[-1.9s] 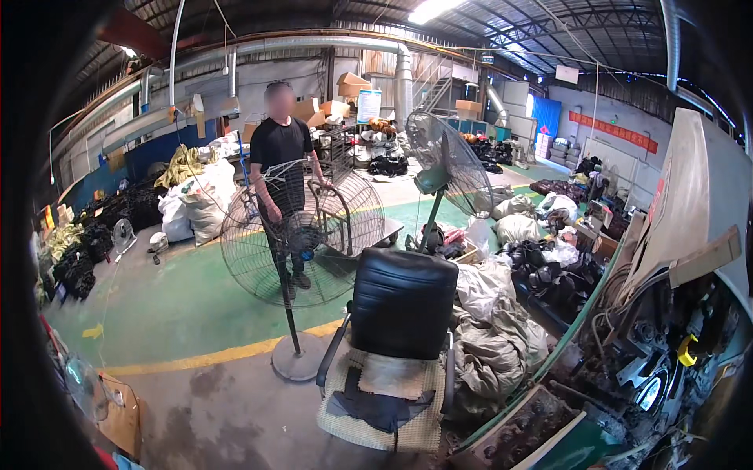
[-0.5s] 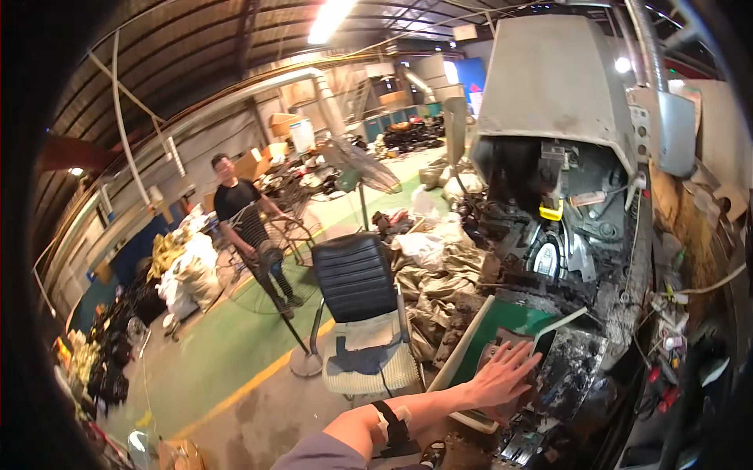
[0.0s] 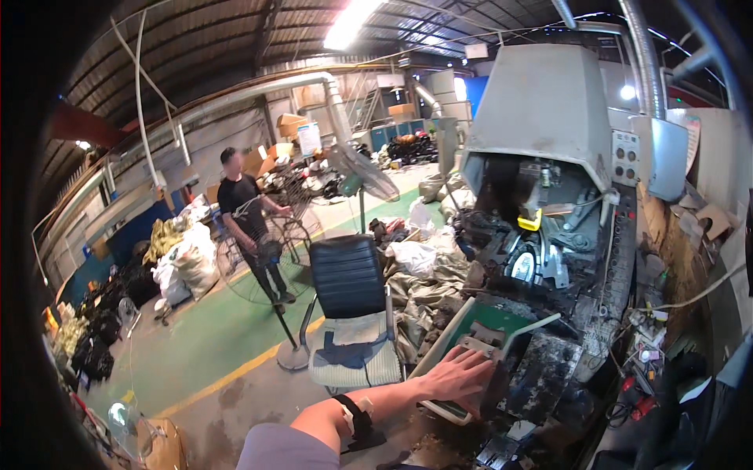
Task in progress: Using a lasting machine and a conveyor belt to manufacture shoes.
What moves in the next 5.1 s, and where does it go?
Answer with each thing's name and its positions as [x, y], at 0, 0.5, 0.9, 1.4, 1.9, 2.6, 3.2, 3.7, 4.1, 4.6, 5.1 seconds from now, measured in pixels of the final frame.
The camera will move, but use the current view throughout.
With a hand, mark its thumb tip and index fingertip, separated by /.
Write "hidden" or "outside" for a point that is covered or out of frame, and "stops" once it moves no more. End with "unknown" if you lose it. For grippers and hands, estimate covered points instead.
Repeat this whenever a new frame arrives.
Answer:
black leather shoe upper: hidden hidden outside hidden outside outside outside [558, 433] [514, 313] [521, 289] [524, 288]
green shoe last: hidden hidden hidden hidden outside outside outside [529, 460] [505, 333] [511, 303] [515, 300]
left hand: [477, 386]/[491, 358] [610, 469]/[629, 456] outside outside outside outside outside [598, 396]/[592, 389] [505, 273]/[509, 283] [498, 282]/[502, 290] [502, 280]/[507, 287]

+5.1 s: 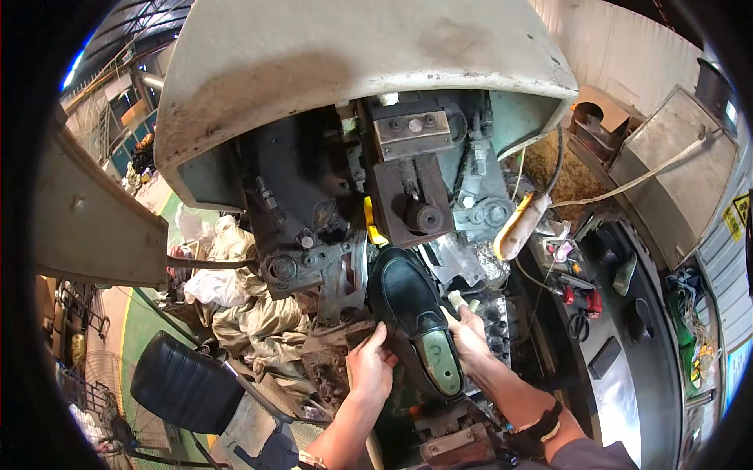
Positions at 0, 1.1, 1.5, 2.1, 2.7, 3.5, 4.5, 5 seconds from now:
black leather shoe upper: [409, 305] [408, 309] [407, 301] [409, 302] [409, 302] [428, 298] [433, 290] [430, 286]
left hand: [379, 325]/[390, 324] [373, 320]/[390, 319] [388, 327]/[405, 321] [329, 419]/[329, 417] [351, 417]/[343, 411] [452, 331]/[402, 311] [449, 330]/[403, 308] [453, 326]/[405, 308]
right hand: [440, 308]/[448, 295] [445, 304]/[435, 305] [447, 318]/[422, 326] [517, 330]/[522, 322] [543, 338]/[547, 329] [479, 347]/[478, 336] [484, 342]/[486, 337] [484, 335]/[484, 329]

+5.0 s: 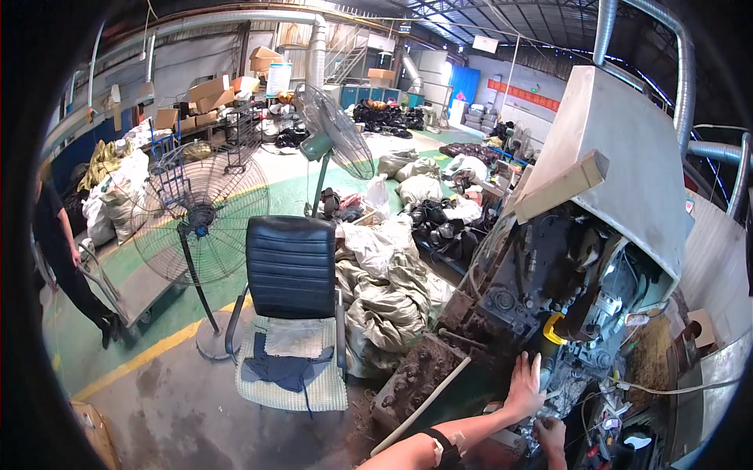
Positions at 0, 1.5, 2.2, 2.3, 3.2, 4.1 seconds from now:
black leather shoe upper: [544, 362] [540, 376] [509, 400] [467, 408] [338, 430] [343, 466]
left hand: [544, 388]/[536, 352] [425, 425]/[426, 420] [469, 367]/[462, 353] [453, 369]/[450, 357] [322, 408]/[333, 410] [325, 446]/[326, 447]
right hand: [537, 423]/[538, 421] [513, 395]/[555, 377] [511, 447]/[532, 410] [484, 454]/[502, 410] [371, 455]/[369, 412] outside/[380, 461]

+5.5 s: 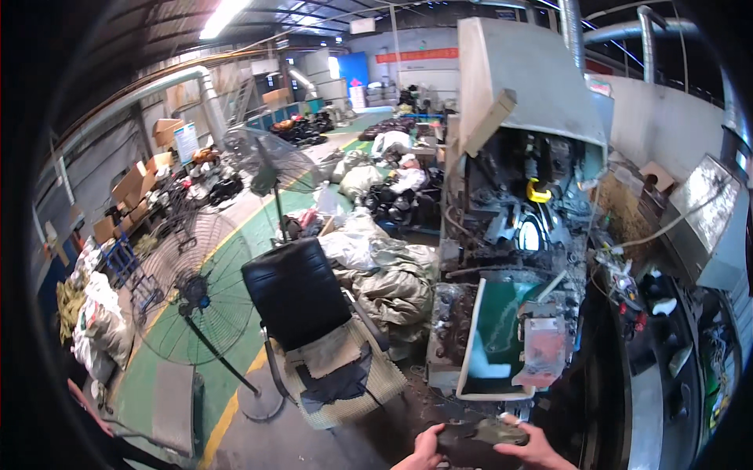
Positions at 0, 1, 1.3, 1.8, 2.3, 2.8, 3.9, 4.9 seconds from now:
black leather shoe upper: hidden [683, 403] [686, 402] [657, 462] outside hidden [645, 449] [632, 387]
green shoe last: [680, 361] [680, 361] [680, 361] [675, 385] [667, 412] [655, 443] [609, 469] [602, 437]
left hand: [442, 423]/[449, 424] [539, 431]/[538, 423] [608, 389]/[608, 383] [677, 382]/[677, 376] unknown

